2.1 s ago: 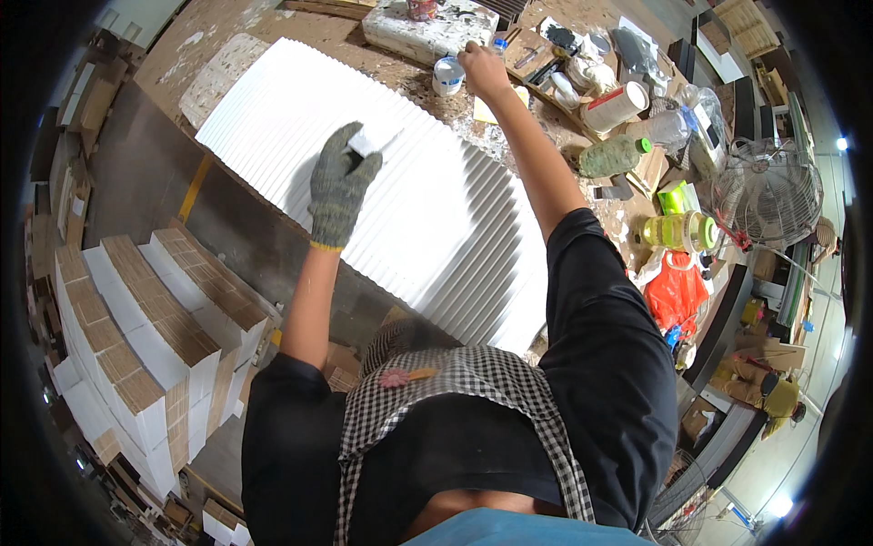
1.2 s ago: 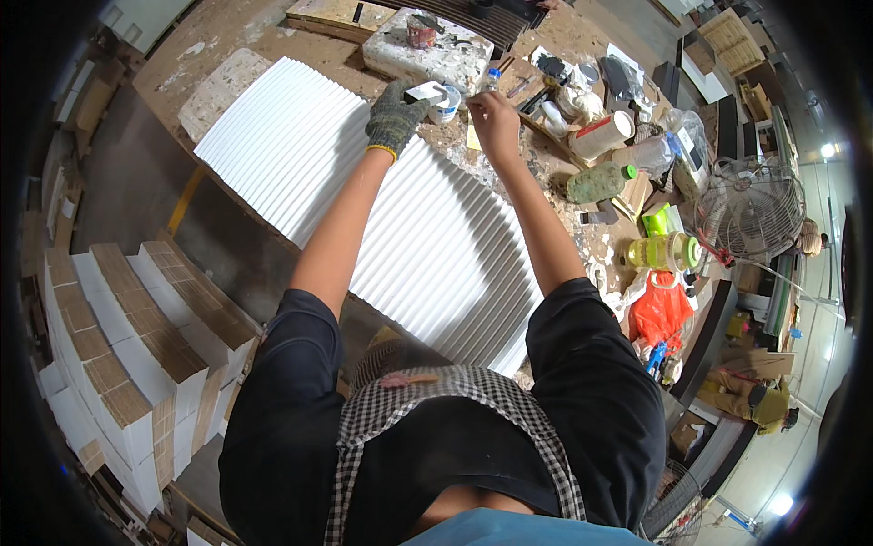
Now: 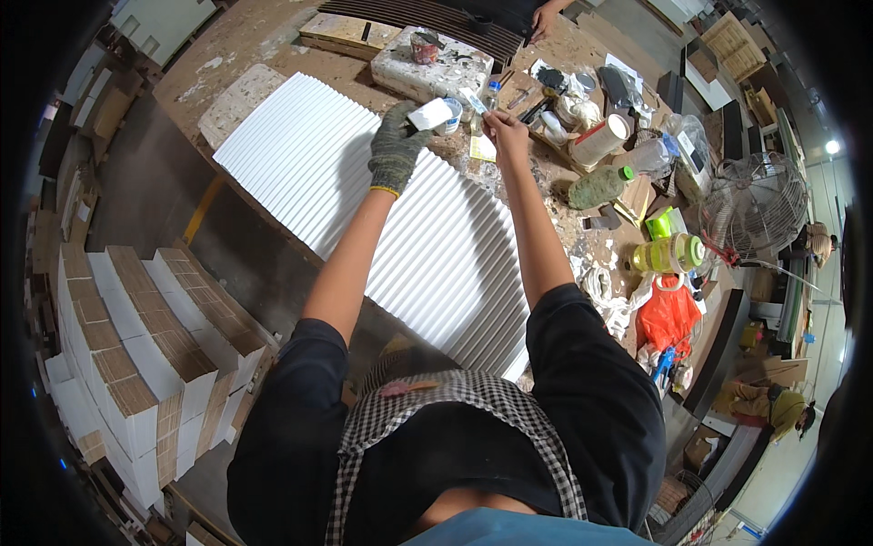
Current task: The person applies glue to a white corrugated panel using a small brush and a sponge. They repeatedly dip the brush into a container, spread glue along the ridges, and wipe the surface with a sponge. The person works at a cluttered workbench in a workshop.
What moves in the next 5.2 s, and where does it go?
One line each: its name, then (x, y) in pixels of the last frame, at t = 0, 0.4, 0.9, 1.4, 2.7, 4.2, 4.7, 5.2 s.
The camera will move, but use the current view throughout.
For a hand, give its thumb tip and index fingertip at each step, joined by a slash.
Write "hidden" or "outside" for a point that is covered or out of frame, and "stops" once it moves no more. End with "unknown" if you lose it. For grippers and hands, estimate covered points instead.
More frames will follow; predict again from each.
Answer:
white putty-covered scraper: (430, 115) (396, 140) (389, 178) (393, 175) hidden hidden hidden hidden
small thin applicator brush: (476, 102) (466, 121) (456, 103) (463, 109) (463, 109) hidden hidden hidden
dark sponge block: hidden hidden hidden hidden (515, 140) (442, 288) (464, 269) (453, 297)
left hand: (429, 130)/(414, 105) (399, 163)/(377, 135) (392, 202)/(366, 174) (393, 201)/(371, 176) (366, 333)/(360, 317) (444, 360)/(436, 343) (444, 361)/(432, 343) (437, 363)/(426, 354)
right hand: (485, 112)/(485, 113) (477, 127)/(479, 131) (463, 105)/(468, 110) (460, 148)/(457, 137) (509, 148)/(517, 131) (447, 307)/(433, 289) (464, 286)/(448, 274) (460, 316)/(442, 302)

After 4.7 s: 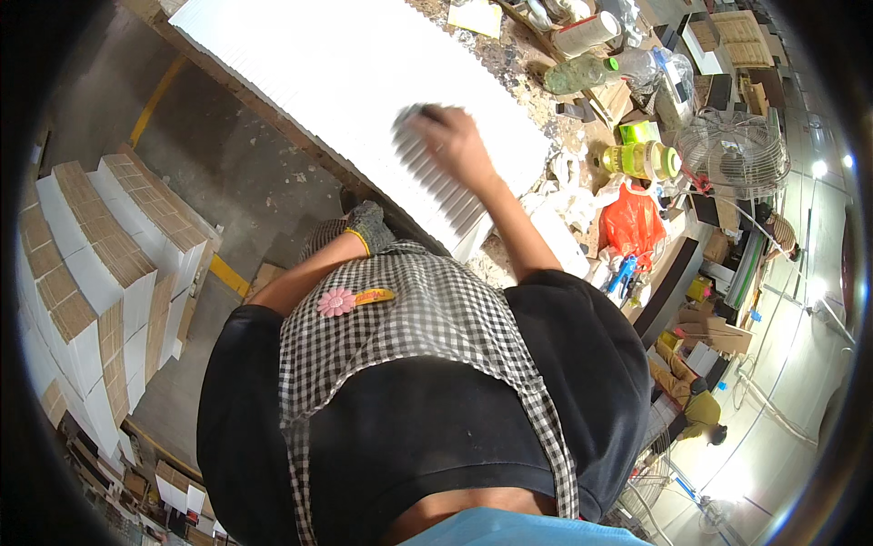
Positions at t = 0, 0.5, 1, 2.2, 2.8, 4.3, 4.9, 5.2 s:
dark sponge block: (427, 116) (410, 146) (425, 135) (424, 158) (431, 132) (522, 89) (528, 88) (485, 135)
left hand: (392, 236)/(380, 218) (384, 236)/(373, 228) (383, 236)/(374, 230) (389, 233)/(384, 223) (377, 220)/(374, 202) (373, 235)/(362, 226) stops
right hand: (424, 137)/(408, 118) (416, 169)/(398, 148) (429, 164)/(410, 142) (424, 180)/(408, 164) (432, 152)/(417, 131) (518, 101)/(511, 83) (526, 98)/(520, 79) (483, 155)/(473, 135)

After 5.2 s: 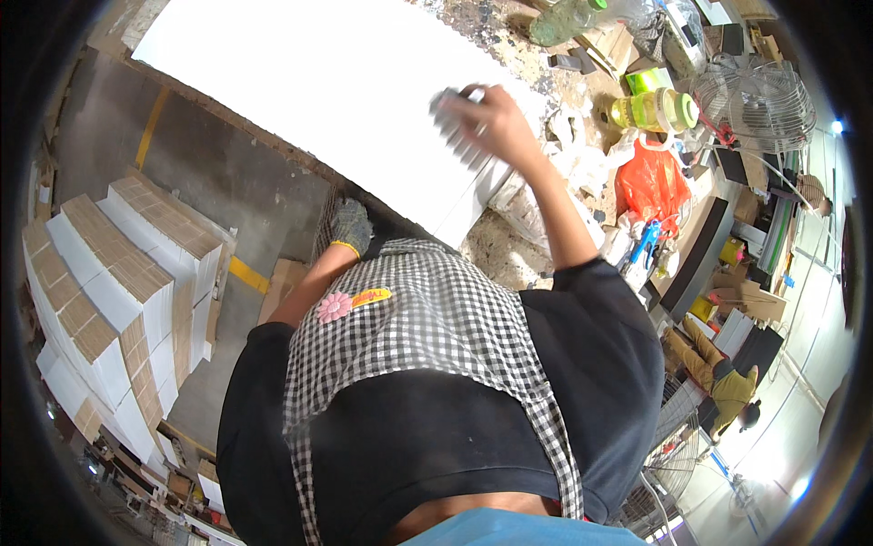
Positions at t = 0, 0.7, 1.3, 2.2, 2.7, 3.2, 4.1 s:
dark sponge block: (460, 100) (399, 162) (408, 181) (508, 64) (507, 79) (391, 221) (426, 192)
right hand: (462, 122)/(444, 102) (401, 184)/(391, 157) (421, 204)/(398, 183) (499, 88)/(488, 68) (500, 96)/(490, 75) (411, 231)/(387, 209) (450, 201)/(422, 191)

